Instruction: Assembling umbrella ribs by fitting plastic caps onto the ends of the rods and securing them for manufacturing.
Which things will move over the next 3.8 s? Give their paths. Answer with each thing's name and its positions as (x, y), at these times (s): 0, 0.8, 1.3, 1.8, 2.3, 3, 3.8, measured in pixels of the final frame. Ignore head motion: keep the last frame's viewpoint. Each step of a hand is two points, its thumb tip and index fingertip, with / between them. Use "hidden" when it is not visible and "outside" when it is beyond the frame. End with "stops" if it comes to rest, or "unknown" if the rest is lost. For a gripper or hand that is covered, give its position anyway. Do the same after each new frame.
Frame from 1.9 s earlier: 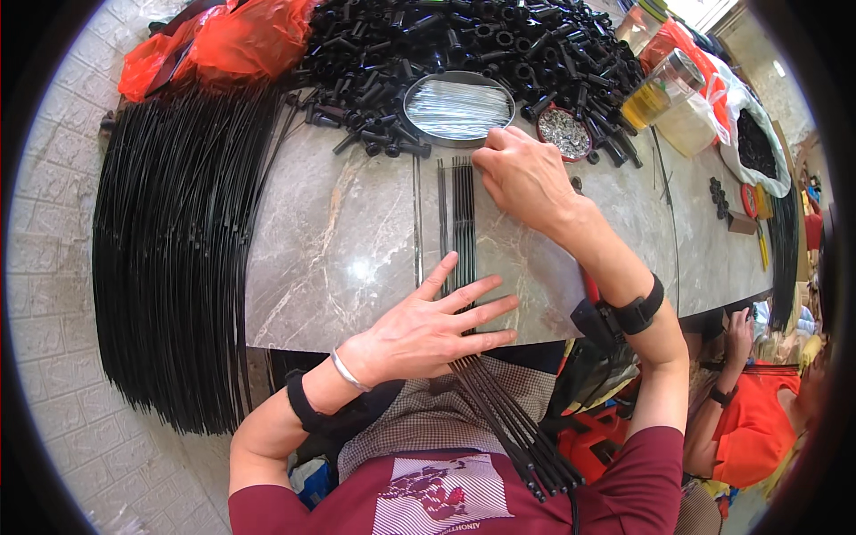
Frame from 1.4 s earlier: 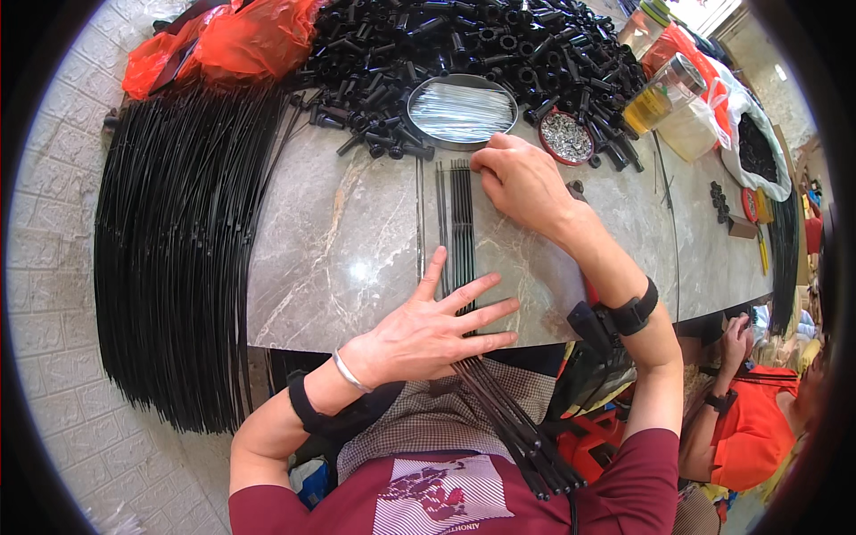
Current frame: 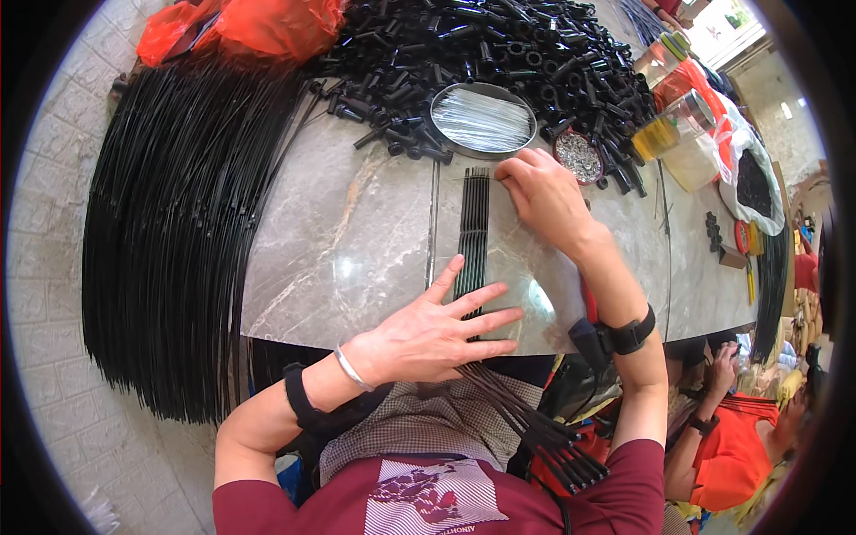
bundle of black umbrella ribs: (471, 328) (473, 325) (432, 294) (418, 303) (462, 322) (471, 331) (466, 337)
thin silver wire: (481, 175) (503, 177) (497, 177) (490, 177) (484, 177) (487, 176) (483, 188)
left hand: (451, 371)/(513, 348) (461, 362)/(516, 350) (431, 330)/(465, 311) (445, 332)/(481, 318) (459, 350)/(518, 347) (465, 355)/(517, 354) (460, 359)/(515, 361)
right hand: (510, 179)/(506, 174) (540, 208)/(530, 189) (492, 300)/(495, 291) (506, 375)/(507, 374) (519, 196)/(516, 187) (515, 180)/(512, 177) (508, 121)/(508, 119)

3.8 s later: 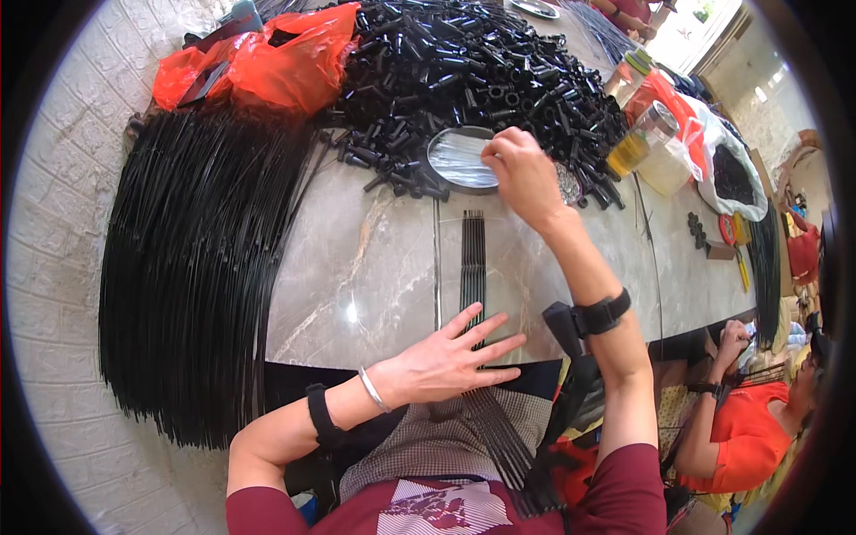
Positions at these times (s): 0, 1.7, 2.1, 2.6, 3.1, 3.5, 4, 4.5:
thin silver wire: (475, 159) (487, 212) (486, 213) (487, 213) (488, 213) (486, 215) (486, 212) (478, 211)
right hand: (491, 157)/(491, 156) (519, 217)/(514, 212) (517, 216)/(509, 214) stops

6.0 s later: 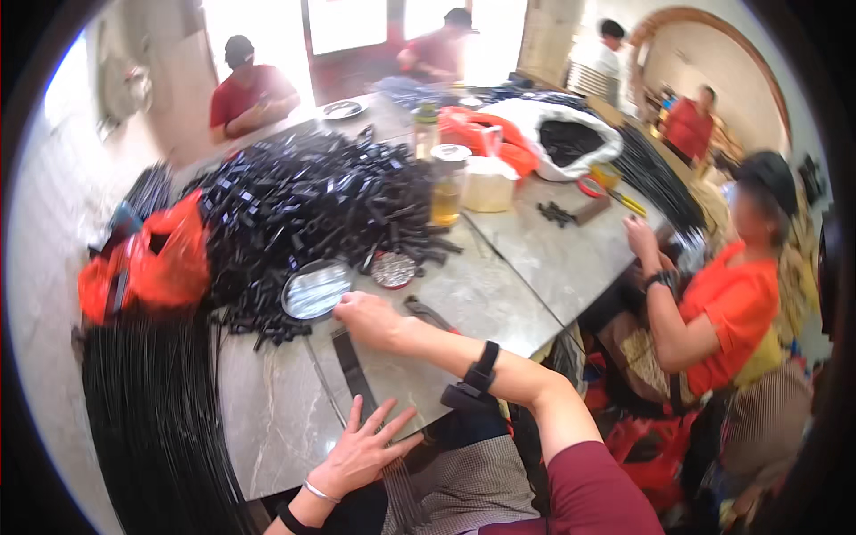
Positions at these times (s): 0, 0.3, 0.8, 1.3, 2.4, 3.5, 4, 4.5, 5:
bundle of black umbrella ribs: (377, 428) (374, 431) (386, 441) (378, 440) (349, 454) (379, 449) (386, 450) (369, 454) (367, 465)
left hand: (399, 459)/(424, 438) (396, 451)/(419, 432) (397, 445)/(422, 419) (400, 445)/(426, 415) (409, 502)/(418, 489) (395, 494)/(405, 488) (394, 485)/(404, 480) (413, 479)/(422, 466) (408, 482)/(418, 469)
right hand: (356, 317)/(350, 313) (418, 392)/(408, 368) (422, 480)/(382, 475) (397, 494)/(373, 489) outside/(371, 515) (319, 296)/(318, 293) (322, 282)/(320, 279) (438, 377)/(432, 372) (478, 486)/(461, 491)

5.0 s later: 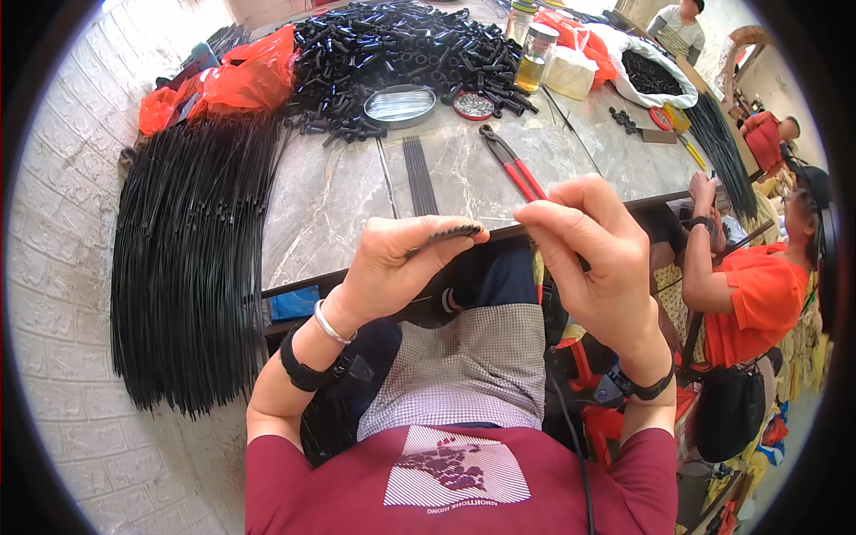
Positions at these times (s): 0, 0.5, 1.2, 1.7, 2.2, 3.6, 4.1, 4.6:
bundle of black umbrella ribs: (427, 214) (428, 214) (432, 218) (428, 221) (428, 212) hidden (416, 281) (461, 300)
thin silver wire: (506, 225) (506, 225) (494, 229) (464, 240) (420, 245) hidden (323, 373) (536, 451)
right hand: (540, 233)/(530, 215) (538, 231)/(533, 215) (528, 233)/(520, 216) (509, 236)/(501, 221) (458, 250)/(441, 223) (530, 366)/(520, 375) (537, 364)/(541, 365) (482, 262)/(468, 206)

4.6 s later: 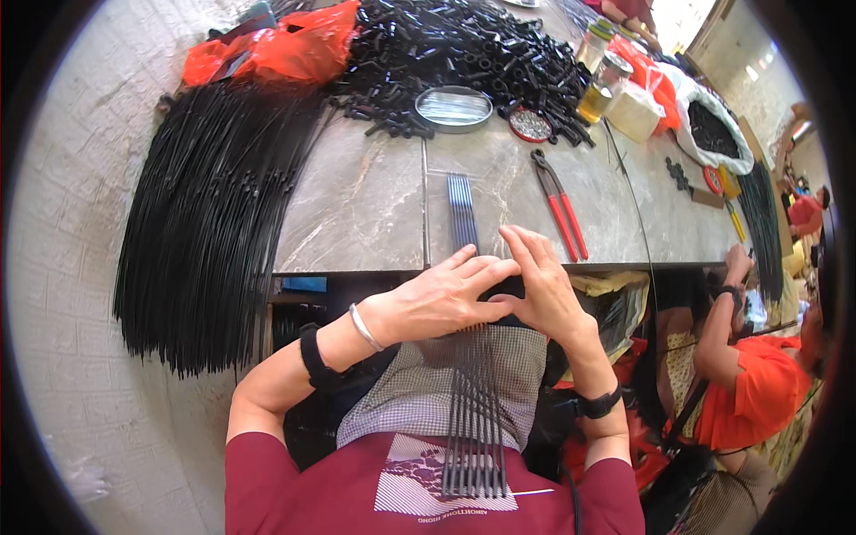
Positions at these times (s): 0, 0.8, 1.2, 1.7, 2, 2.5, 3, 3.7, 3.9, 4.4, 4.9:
bundle of black umbrella ribs: (472, 328) (560, 344) (573, 392) (501, 348) (381, 319) (340, 324) (342, 318) (394, 323) (412, 310) (473, 262) (468, 275)
thin silver wire: hidden (479, 233) (494, 285) hidden hidden hidden hidden hidden hidden hidden hidden
thin silver wire: (506, 494) (666, 489) (634, 510) (637, 414) (528, 352) (492, 363) (482, 365) hidden hidden hidden hidden
left hand: (479, 311)/(508, 303) (459, 266)/(511, 262) (471, 258)/(516, 271) (326, 257)/(354, 250) (167, 295)/(180, 236) (109, 277)/(127, 223) (124, 252)/(154, 203) (346, 195)/(334, 169) (415, 176)/(398, 163) (490, 241)/(467, 191) (485, 243)/(498, 244)
right hand: (503, 293)/(503, 234) (507, 340)/(501, 298) (525, 386)/(527, 357) (459, 381)/(450, 328) (450, 387)/(449, 377) (469, 375)/(466, 297) (458, 370)/(452, 310) (389, 345)/(390, 292) (394, 323)/(403, 302) (447, 331)/(442, 329) (446, 342)/(437, 339)

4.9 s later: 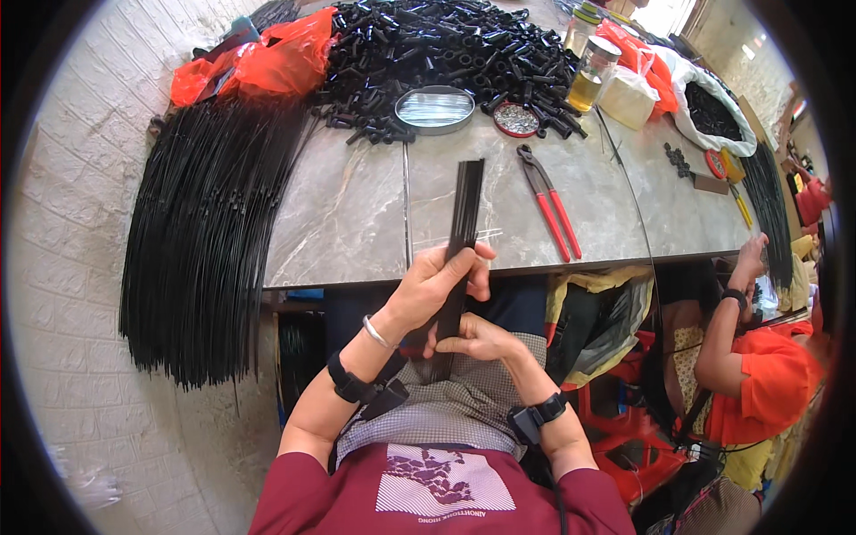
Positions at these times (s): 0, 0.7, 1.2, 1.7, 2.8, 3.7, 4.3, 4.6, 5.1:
bundle of black umbrella ribs: (456, 281) (442, 323) (447, 347) (448, 347) (454, 359) (457, 360) (457, 362) stops
thin silver wire: hidden hidden (449, 260) (452, 256) (466, 260) (468, 265) (470, 262) (461, 266) (454, 266)
thin silver wire: hidden hidden (448, 251) (451, 246) (464, 252) (467, 258) (469, 253) (460, 256) (453, 256)
black plastic cap: hidden hidden hidden hidden hidden (362, 230) (394, 251) (407, 255) (422, 256)
left hand: (468, 249)/(483, 249) (444, 242)/(462, 268) (458, 257)/(469, 286) (448, 287)/(444, 288) (377, 183)/(372, 178) (361, 234)/(362, 223) (388, 249)/(403, 246) (404, 256)/(417, 256) (419, 257)/(433, 258)
right hand: (438, 349)/(431, 346) (531, 189)/(478, 195) (443, 320)/(441, 316) (448, 312)/(440, 311) (449, 323)/(448, 317) (451, 328)/(447, 319) (451, 327)/(448, 319) (447, 331)/(445, 324) (443, 332)/(437, 328)

